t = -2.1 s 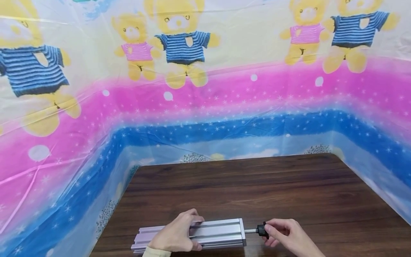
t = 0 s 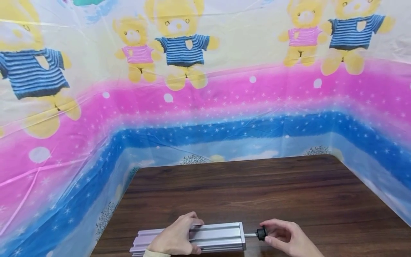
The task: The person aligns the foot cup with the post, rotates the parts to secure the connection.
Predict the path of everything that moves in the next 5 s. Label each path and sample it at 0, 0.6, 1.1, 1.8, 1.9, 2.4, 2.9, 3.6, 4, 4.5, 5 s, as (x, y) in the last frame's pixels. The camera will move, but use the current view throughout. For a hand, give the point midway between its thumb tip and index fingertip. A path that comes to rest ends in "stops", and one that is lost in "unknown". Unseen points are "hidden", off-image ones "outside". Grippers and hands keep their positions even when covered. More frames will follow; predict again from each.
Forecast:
silver aluminum post: (191, 239) (192, 240) (191, 239) (193, 239) (193, 240) (191, 240) (192, 240) (192, 240) (192, 238) (192, 237) (193, 229)
black foot cup with threaded stem: (260, 233) (262, 234) (261, 233) (262, 235) (262, 235) (260, 234) (261, 236) (262, 236) (262, 233) (261, 232) (260, 225)
left hand: (201, 233) (201, 234) (201, 233) (202, 233) (202, 234) (201, 234) (202, 235) (203, 233) (203, 232) (203, 230) (203, 223)

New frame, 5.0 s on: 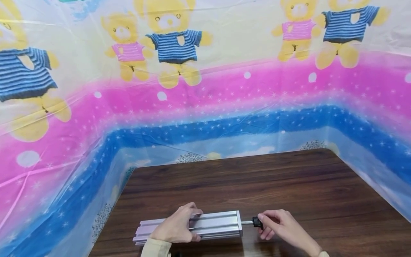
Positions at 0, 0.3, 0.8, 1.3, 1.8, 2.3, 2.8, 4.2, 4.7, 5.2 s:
silver aluminum post: (190, 228) (190, 225) (189, 222) (190, 221) (190, 220) (191, 219) (193, 220) (192, 216) (192, 216) (191, 213)
black foot cup with threaded stem: (256, 222) (255, 218) (254, 213) (255, 213) (255, 213) (256, 212) (258, 214) (256, 209) stops
left hand: (199, 221) (199, 218) (198, 214) (200, 215) (199, 214) (200, 214) (202, 214) (201, 211) (201, 210) (201, 208)
right hand: (252, 216) (252, 213) (249, 207) (251, 205) (254, 210) (250, 207) (252, 207) (250, 202) stops

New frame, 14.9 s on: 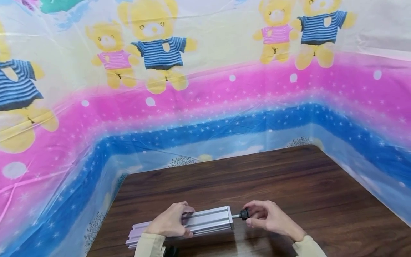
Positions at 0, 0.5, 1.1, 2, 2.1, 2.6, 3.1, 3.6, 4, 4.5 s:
black foot cup with threaded stem: (243, 214) (245, 217) (244, 215) (247, 216) (247, 216) (245, 215) (246, 218) (247, 217) (247, 217) (249, 221)
left hand: (191, 219) (192, 221) (192, 221) (194, 220) (194, 221) (193, 221) (194, 222) (195, 222) (196, 224) (196, 226)

